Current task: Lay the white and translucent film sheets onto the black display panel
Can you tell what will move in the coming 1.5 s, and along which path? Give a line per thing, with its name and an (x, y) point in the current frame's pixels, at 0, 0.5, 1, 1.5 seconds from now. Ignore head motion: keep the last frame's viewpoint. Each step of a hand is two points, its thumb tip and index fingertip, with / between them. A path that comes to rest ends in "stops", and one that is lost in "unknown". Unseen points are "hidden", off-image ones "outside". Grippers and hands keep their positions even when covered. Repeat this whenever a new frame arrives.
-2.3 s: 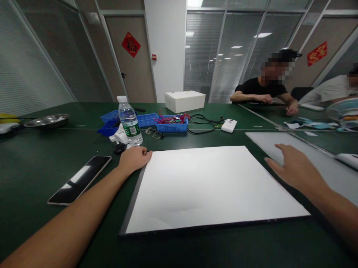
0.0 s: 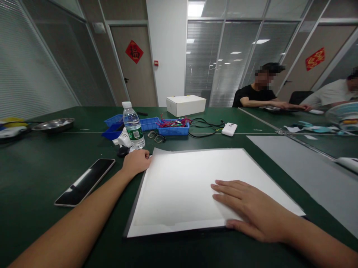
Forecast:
translucent film sheet: (313, 170) (313, 170) (313, 170) (306, 163)
left hand: (152, 157)/(146, 162) (149, 146)/(146, 160) (155, 154)/(147, 161) (154, 154)/(147, 161)
right hand: (228, 226)/(212, 197) (230, 230)/(213, 205) (272, 161)/(285, 154) (283, 160)/(285, 167)

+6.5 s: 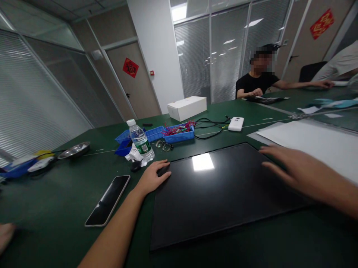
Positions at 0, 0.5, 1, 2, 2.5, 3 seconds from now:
black display panel: (221, 190) (217, 184) stops
translucent film sheet: hidden hidden (269, 167) (220, 181) stops
translucent film sheet: hidden hidden hidden hidden (305, 148) (253, 177)
left hand: (171, 172)/(170, 164) (161, 164)/(160, 165) (163, 166)/(163, 163) (122, 188)/(114, 188) (168, 184)/(161, 171) (162, 183)/(161, 171)

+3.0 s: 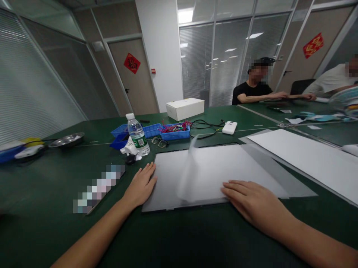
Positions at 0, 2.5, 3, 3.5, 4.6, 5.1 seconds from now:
white sheet: (308, 156) hidden (215, 175) hidden (208, 176) (208, 176)
translucent film sheet: (238, 173) (151, 188) (151, 188) (151, 188) hidden hidden
translucent film sheet: hidden (240, 143) (240, 143) (240, 143) (240, 143) (276, 143)

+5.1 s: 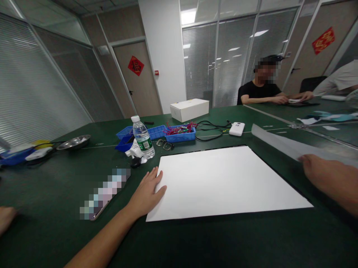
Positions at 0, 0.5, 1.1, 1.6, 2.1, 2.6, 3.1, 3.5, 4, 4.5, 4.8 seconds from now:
translucent film sheet: (308, 151) (241, 179) (223, 187) (214, 185) (217, 180) (216, 180) (216, 181) (214, 181) (216, 180) stops
left hand: (164, 186)/(163, 171) (165, 182)/(163, 172) (163, 184)/(163, 170) (164, 180)/(162, 170) (169, 186)/(165, 170) (166, 185)/(162, 171) (167, 187)/(164, 172) (166, 187)/(165, 172) (163, 239)/(173, 184) (164, 227)/(172, 184) (164, 229)/(173, 184)
right hand: (302, 163)/(307, 167) (245, 216)/(230, 203) (267, 178)/(267, 169) (261, 214)/(243, 184) (252, 211)/(238, 183) (269, 179)/(267, 165) (267, 184)/(259, 165) (278, 209)/(257, 175) (273, 208)/(254, 178) (277, 207)/(258, 176) (277, 203)/(261, 177)

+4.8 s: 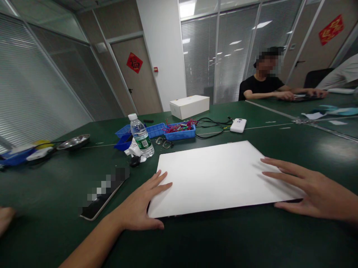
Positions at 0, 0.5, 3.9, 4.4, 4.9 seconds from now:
white sheet: (215, 178) (213, 176) hidden hidden (334, 151)
left hand: (162, 230)/(171, 183) (163, 226)/(171, 183) (159, 183)/(160, 170) (160, 183)/(161, 171) (150, 172)/(157, 169)
right hand: (280, 202)/(263, 175) (273, 173)/(276, 158) unknown

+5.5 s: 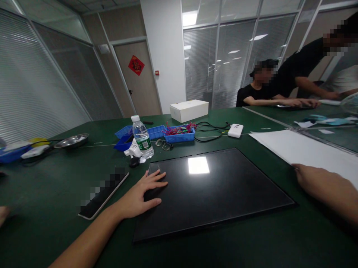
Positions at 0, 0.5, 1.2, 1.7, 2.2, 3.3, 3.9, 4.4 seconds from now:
white sheet: (310, 153) (310, 153) (310, 153) (310, 153) hidden (228, 185) (218, 184) (217, 184)
translucent film sheet: (308, 155) (270, 146) (216, 182) (217, 186) (217, 186) hidden hidden hidden
left hand: (161, 199)/(168, 183) (160, 182)/(156, 170) (158, 180)/(157, 165) (162, 188)/(162, 172) (164, 214)/(170, 181) (161, 184)/(158, 180) (162, 186)/(163, 176) (162, 186)/(162, 174)
right hand: (295, 170)/(296, 169) (268, 201)/(245, 188) (261, 208)/(238, 204) (285, 168)/(289, 157) unknown

